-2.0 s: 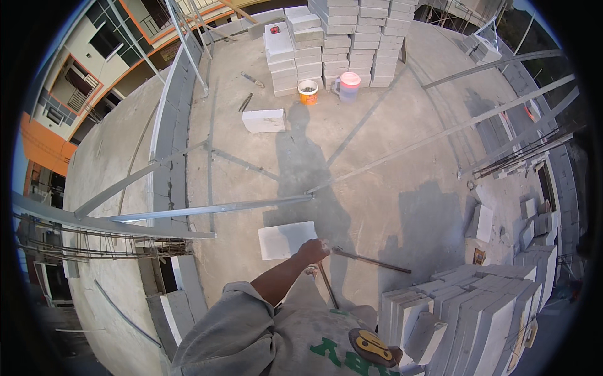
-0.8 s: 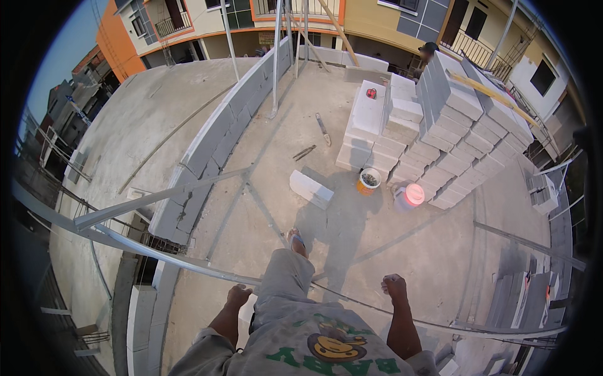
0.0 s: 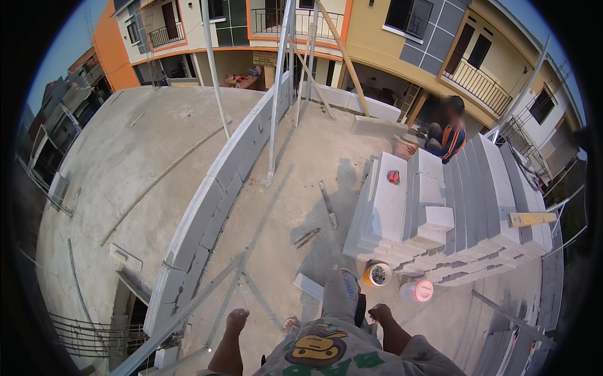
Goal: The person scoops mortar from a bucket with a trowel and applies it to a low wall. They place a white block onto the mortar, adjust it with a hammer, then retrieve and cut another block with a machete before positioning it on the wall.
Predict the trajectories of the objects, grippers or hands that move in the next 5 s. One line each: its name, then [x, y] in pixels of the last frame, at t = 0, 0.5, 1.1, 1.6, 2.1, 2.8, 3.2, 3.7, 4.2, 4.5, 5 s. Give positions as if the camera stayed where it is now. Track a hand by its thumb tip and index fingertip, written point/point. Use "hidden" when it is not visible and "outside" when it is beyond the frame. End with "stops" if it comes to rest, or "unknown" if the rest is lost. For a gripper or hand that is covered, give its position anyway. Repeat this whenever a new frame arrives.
machete: [328, 204] [328, 204] [330, 211] [328, 203] [298, 206] [267, 339] outside outside outside outside outside
left hand: [246, 316]/[244, 314] [295, 308]/[294, 307] [308, 280]/[305, 288] [300, 243]/[296, 253] [299, 324]/[296, 329] outside outside outside unknown
right hand: [370, 311]/[372, 314] [333, 227]/[338, 225] [333, 232]/[337, 230] [343, 208]/[345, 207] [314, 228]/[314, 223] [280, 323]/[278, 320] outside outside outside outside unknown

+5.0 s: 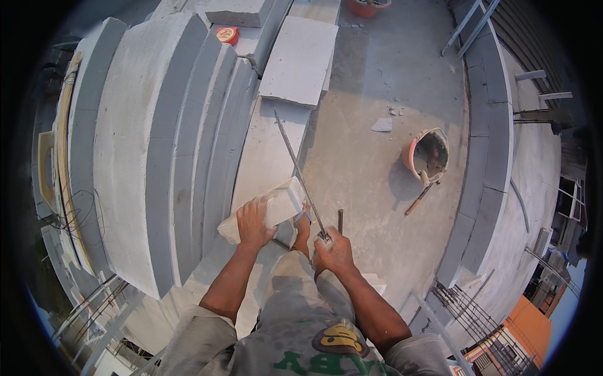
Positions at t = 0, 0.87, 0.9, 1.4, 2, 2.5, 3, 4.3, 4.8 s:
machete: [303, 183] [312, 172] [295, 189] [369, 152] [330, 143] [302, 180] [296, 185] [339, 237] [325, 205]
small rough white block piece: [264, 211] [263, 215] [261, 212] [261, 213] [261, 213] [261, 213] [259, 215] [289, 235] [283, 230]
left hand: [274, 225]/[265, 198] [279, 220]/[269, 194] [279, 220]/[269, 194] [275, 220]/[266, 194] [274, 221]/[265, 195] [273, 220]/[265, 196] [273, 221]/[264, 196] [281, 221]/[273, 206] [270, 240]/[256, 212]
right hand: [316, 239]/[323, 238] [315, 230]/[317, 229] [312, 229]/[314, 228] [334, 232]/[333, 235] [325, 218]/[327, 221] [315, 223]/[319, 225] [311, 224]/[312, 224] [330, 241]/[320, 238] [320, 222]/[310, 223]

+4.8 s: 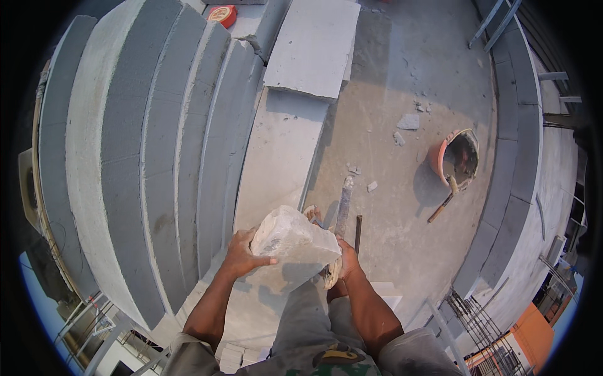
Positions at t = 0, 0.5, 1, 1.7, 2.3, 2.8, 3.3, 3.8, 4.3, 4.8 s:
machete: [343, 216] [343, 199] [313, 198] [329, 212] [410, 175] [455, 162] [333, 190] [326, 217] [323, 216] [324, 147]
small rough white block piece: [294, 246] [271, 234] stops
left hand: [277, 261]/[262, 226] [286, 240]/[266, 217] [287, 230]/[267, 209] [288, 230]/[269, 207] [290, 232]/[267, 211] [285, 235]/[267, 213] [283, 238]/[264, 214] [281, 240]/[262, 214] [280, 237]/[261, 216] [283, 243]/[264, 216]
right hand: [337, 237]/[325, 237] [354, 255]/[355, 248] [330, 236]/[339, 237] [339, 243]/[346, 246] [343, 231]/[344, 235] [366, 234]/[360, 236] [342, 236]/[344, 241] [343, 253]/[345, 253] [339, 247]/[342, 248] [333, 188]/[340, 187]

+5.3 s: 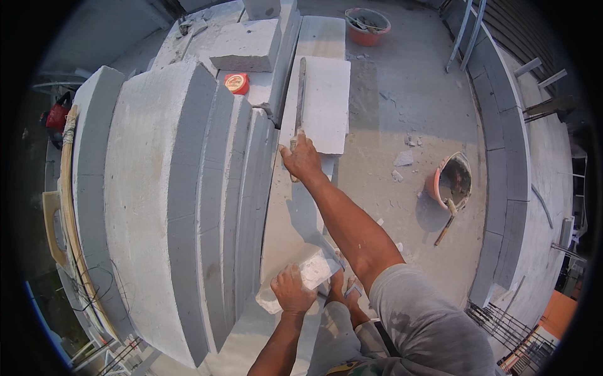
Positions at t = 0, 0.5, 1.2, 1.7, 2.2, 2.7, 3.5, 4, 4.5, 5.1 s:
small rough white block piece: [300, 280] [294, 268] [402, 268] [506, 300] [524, 312] [522, 303] [510, 306] [504, 306] [504, 306] [527, 304]
left hand: [313, 285]/[296, 265] [302, 277]/[286, 254] [396, 277]/[402, 250] [517, 284]/[507, 283] [527, 286]/[515, 297] [489, 261]/[474, 264] [505, 278]/[493, 279] [510, 280]/[501, 280] [507, 281]/[496, 280] [519, 302]/[513, 283]
right hand: [282, 148]/[301, 133] [428, 318]/[433, 318] [445, 329]/[442, 327] [497, 332]/[512, 323] [524, 332]/[537, 323] [518, 306]/[525, 302] [506, 310]/[512, 305] [501, 309]/[506, 302] [502, 307]/[507, 300] [524, 318]/[529, 311]

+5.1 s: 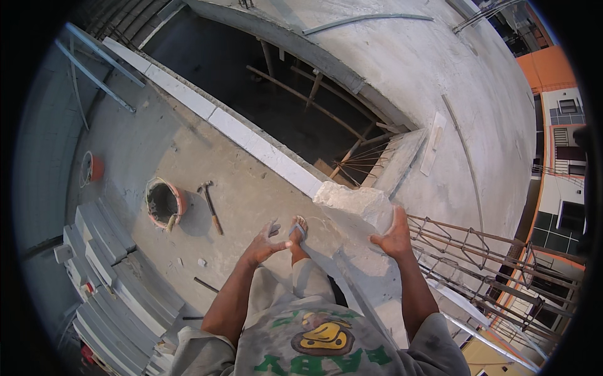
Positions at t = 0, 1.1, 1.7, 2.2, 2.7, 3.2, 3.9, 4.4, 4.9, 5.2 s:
machete: [101, 278] [101, 278] [101, 278] [104, 274] [109, 260] [90, 329] [89, 347] [94, 349] [106, 351] [102, 344]
small rough white block piece: [355, 211] [165, 342] [133, 350] [102, 359] [102, 361] stops
left hand: [291, 245]/[273, 220] [170, 339]/[158, 342] [137, 354]/[138, 361] [106, 362]/[101, 365] [104, 359]/[101, 364] [107, 357]/[102, 364] stops
right hand: [371, 238]/[388, 208] [264, 237]/[271, 228] [116, 242]/[116, 234] [114, 290]/[112, 279] [119, 276]/[117, 266] [94, 328]/[94, 326] [90, 342]/[93, 340] [97, 343]/[99, 340] [105, 341]/[106, 338] [102, 335]/[103, 333]

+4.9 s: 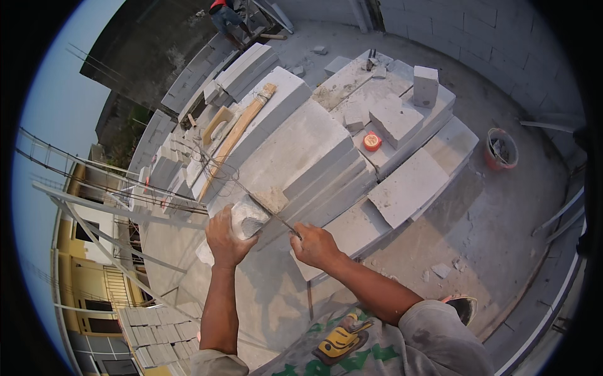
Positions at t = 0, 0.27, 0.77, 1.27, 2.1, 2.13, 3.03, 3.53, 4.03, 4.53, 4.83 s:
machete: [264, 207] [278, 196] [275, 198] [271, 204] [276, 196] [273, 193] [279, 182] [276, 181] [276, 191] [302, 181] [361, 157]
small rough white block piece: [237, 226] [242, 222] [240, 219] [238, 219] [241, 220] [240, 220] [240, 211] [238, 211] [239, 214] stops
left hand: [255, 234]/[232, 206] [253, 231]/[229, 201] [254, 233]/[229, 201] [252, 234]/[227, 202] [254, 236]/[228, 203] [253, 234]/[227, 202] [250, 225]/[224, 193] [250, 224]/[224, 192] [250, 227]/[224, 194] [252, 227]/[224, 196] [256, 233]/[231, 198]
right hand: [297, 236]/[301, 234] [309, 228]/[313, 226] [304, 232]/[308, 229] [301, 235]/[305, 232] [304, 225]/[309, 223] [303, 224]/[309, 222] [301, 214]/[307, 214] [295, 219]/[301, 218] [296, 223]/[302, 222] [317, 215]/[324, 216] [371, 190]/[380, 191]

